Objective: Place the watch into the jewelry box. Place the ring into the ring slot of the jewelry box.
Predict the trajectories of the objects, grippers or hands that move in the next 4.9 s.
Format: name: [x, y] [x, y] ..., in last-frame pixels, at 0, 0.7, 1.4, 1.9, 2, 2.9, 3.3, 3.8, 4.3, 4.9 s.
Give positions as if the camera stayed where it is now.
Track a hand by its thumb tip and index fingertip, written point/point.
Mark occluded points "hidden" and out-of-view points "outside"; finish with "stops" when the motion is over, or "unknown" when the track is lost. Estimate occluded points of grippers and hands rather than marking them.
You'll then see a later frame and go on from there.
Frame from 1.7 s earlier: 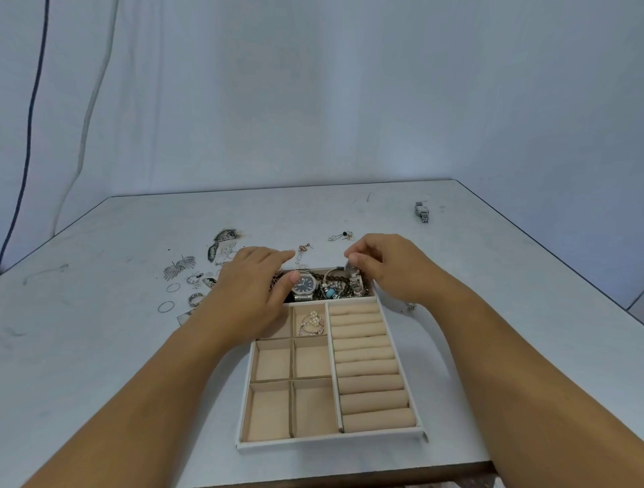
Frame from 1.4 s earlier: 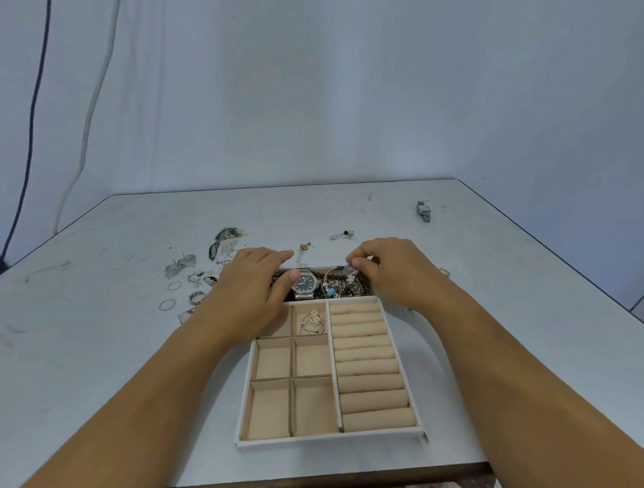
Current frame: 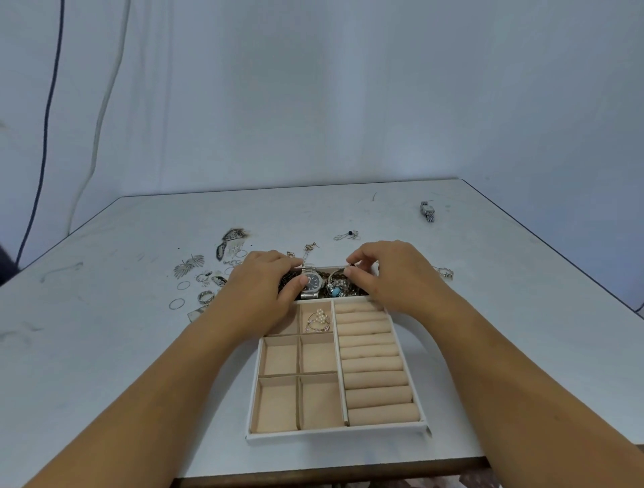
wide coiled ring: [445, 274] [445, 274] [456, 272] [471, 285] [470, 283] [459, 260] [449, 253] [443, 263] [447, 262] [449, 263]
left hand: [305, 274]/[301, 256] [307, 233]/[304, 224] [421, 260]/[426, 250] [406, 252]/[418, 254] [410, 256]/[420, 255] [405, 256]/[408, 253] [406, 272]/[402, 269] [425, 300]/[427, 290] [406, 278]/[409, 269] [407, 274]/[396, 263]
right hand: [346, 264]/[346, 259] [373, 231]/[371, 226] [445, 270]/[446, 265] [455, 289]/[452, 280] [457, 290]/[453, 282] [451, 261]/[449, 254] [442, 253]/[439, 247] [432, 258]/[430, 253] [436, 258]/[433, 255] [438, 258]/[435, 255]

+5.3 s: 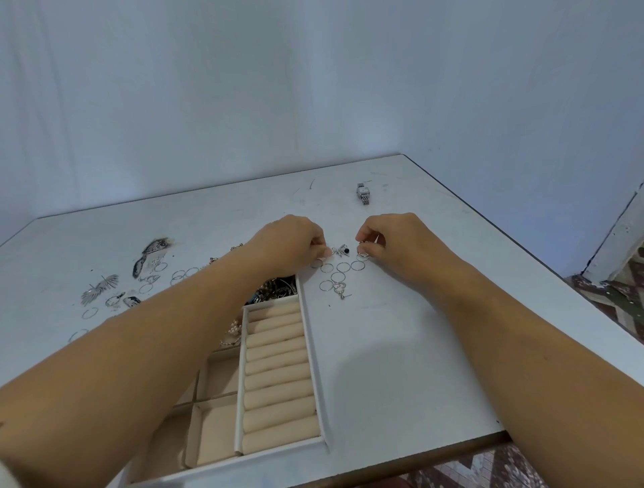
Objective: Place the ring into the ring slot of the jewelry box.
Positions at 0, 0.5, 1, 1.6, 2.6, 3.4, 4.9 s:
wide coiled ring: [362, 252] [363, 251] [363, 251] [363, 251] [283, 279] [288, 300] [287, 310]
thin metal ring: [316, 264] [316, 264] [316, 263] [316, 260] [255, 293] [264, 316] [261, 316]
left hand: [331, 249]/[318, 254] [316, 245]/[325, 243] [321, 263]/[318, 252] [319, 267]/[313, 260] [251, 291]/[253, 296] [261, 315]/[257, 312] [321, 253]/[324, 250]
right hand: [363, 245]/[358, 242] [364, 245]/[359, 242] [364, 244]/[359, 242] [363, 243]/[358, 242] [280, 281]/[271, 278] [285, 308]/[283, 297] [358, 265]/[358, 257]

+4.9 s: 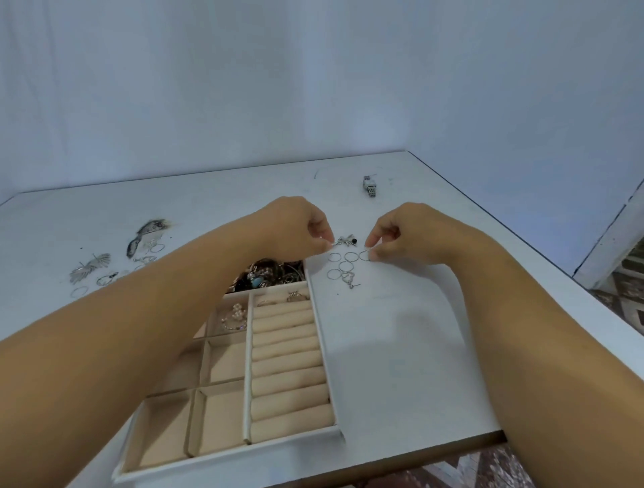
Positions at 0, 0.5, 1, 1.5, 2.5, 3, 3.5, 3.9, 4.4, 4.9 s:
thin metal ring: [365, 256] [363, 256] [361, 254] [325, 260] [295, 296] [292, 305] [296, 307] stops
thin metal ring: [335, 257] [336, 256] [337, 252] [275, 255] [266, 302] [270, 312] stops
left hand: [331, 240]/[332, 238] [340, 260]/[343, 249] [337, 261]/[336, 252] [273, 254]/[279, 254] [262, 305]/[268, 298] [266, 308]/[271, 303] [262, 303]/[265, 294] [302, 265]/[301, 256] [346, 275]/[334, 260] [343, 273]/[334, 266]
right hand: [368, 254]/[367, 247] [358, 259]/[363, 250] [356, 260]/[361, 248] [330, 256]/[321, 254] [290, 297]/[286, 291] [292, 306]/[286, 301] [292, 309]/[286, 308] [361, 247]/[355, 246] [358, 255]/[353, 249] [354, 258]/[355, 251]

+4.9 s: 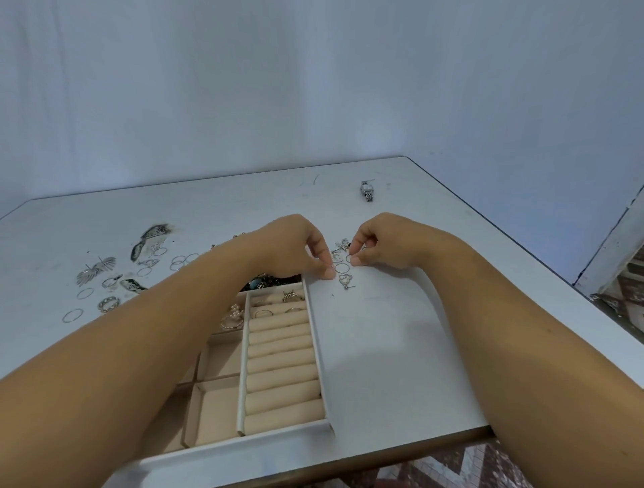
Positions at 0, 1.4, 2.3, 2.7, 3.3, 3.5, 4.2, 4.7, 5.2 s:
thin metal ring: [351, 259] [283, 322] [292, 328] stops
thin metal ring: [331, 271] [265, 321] [262, 327] stops
thin metal ring: hidden hidden hidden [367, 251] [367, 251] [367, 251] [365, 254] [359, 248] [325, 251]
thin metal ring: [342, 268] [342, 268] [342, 268] [342, 268] [342, 268] [338, 267] [338, 268] [333, 263] [275, 258]
left hand: [338, 274]/[330, 268] [270, 323]/[269, 318] [257, 318]/[259, 302] [304, 262]/[305, 247] [340, 269]/[339, 259] [339, 270]/[340, 261] [341, 267]/[345, 263] [337, 265]/[332, 258] [274, 255]/[276, 254]
right hand: [349, 260]/[351, 254] [288, 319]/[282, 313] [290, 309]/[285, 302] [364, 237]/[359, 236] [362, 251]/[363, 243] [363, 251]/[363, 240] [362, 253]/[367, 249] [363, 250]/[361, 244] [323, 247]/[318, 245]

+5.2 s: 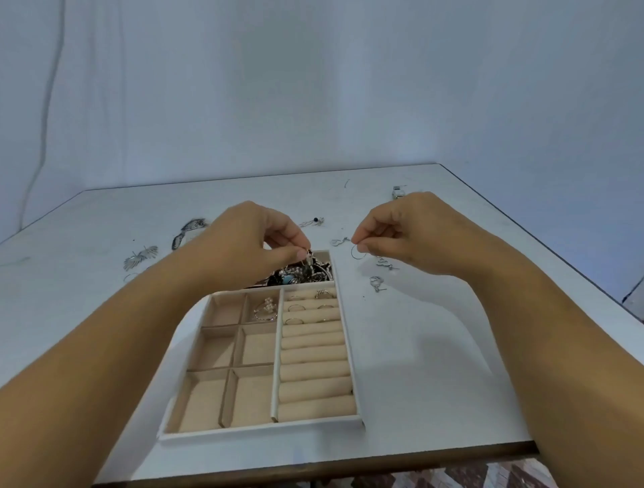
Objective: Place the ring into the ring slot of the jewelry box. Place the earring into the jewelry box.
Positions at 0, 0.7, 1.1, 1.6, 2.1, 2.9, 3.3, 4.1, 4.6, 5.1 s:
thin metal ring: [358, 252] [317, 310] [323, 323] [323, 328] [326, 327] stops
thin metal ring: [309, 256] [294, 313] [291, 327] [295, 334] stops
silver dangling earring: [339, 241] [339, 241] [339, 241] [339, 241] [339, 241] [339, 241] [339, 241] [342, 241] [334, 231] [268, 237]
silver dangling earring: [384, 264] [384, 264] [384, 264] [384, 264] [384, 264] [384, 264] [381, 261] [375, 259] [373, 248] [318, 238]
left hand: [309, 252]/[311, 251] [287, 312]/[287, 314] [292, 330]/[283, 329] [292, 337]/[289, 334] [282, 321]/[286, 320] [345, 231]/[342, 230] [326, 234]/[333, 232] [343, 243]/[338, 237] [331, 227]/[330, 225] [263, 226]/[275, 220]
right hand: [357, 247]/[353, 245] [316, 307]/[309, 298] [320, 320]/[310, 311] [319, 328]/[313, 322] [320, 326]/[314, 323] [386, 254]/[387, 254] [385, 259]/[386, 259] [380, 260]/[391, 263] [375, 243]/[368, 241] [313, 227]/[313, 231]

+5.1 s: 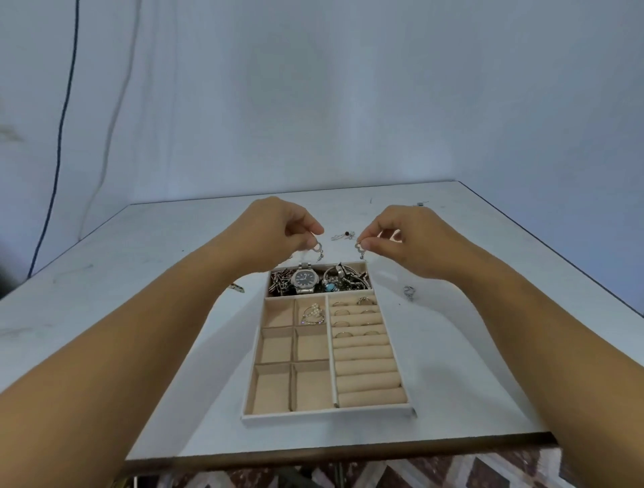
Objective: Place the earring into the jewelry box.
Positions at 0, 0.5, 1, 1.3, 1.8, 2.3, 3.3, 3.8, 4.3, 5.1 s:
silver dangling earring: [319, 250] [268, 281] [276, 309] [280, 318] stops
silver dangling earring: [360, 251] [298, 273] [294, 286] [296, 286] [278, 301] [279, 315] stops
gold drop earring: [306, 249] [306, 249] [306, 249] [306, 249] [306, 249] [306, 249] [306, 249] [307, 236] [256, 223] [260, 236]
gold drop earring: [286, 257] [286, 257] [286, 257] [286, 257] [286, 257] [286, 257] [286, 257] [286, 257] [286, 257] [295, 231]
left hand: [315, 240]/[325, 234] [263, 269]/[269, 270] [269, 294]/[277, 301] [279, 301]/[283, 310] [254, 294]/[256, 290] [252, 303]/[255, 295] [293, 238]/[295, 238] [309, 231]/[305, 235] [256, 218]/[255, 223] [262, 222]/[269, 227]
right hand: [359, 241]/[358, 244] [293, 265]/[296, 263] [288, 278]/[291, 279] [291, 277]/[292, 278] [273, 286]/[272, 288] [271, 303]/[276, 306] [336, 237]/[335, 234] [328, 238]/[325, 234] [286, 252]/[276, 248] [297, 223]/[291, 226]

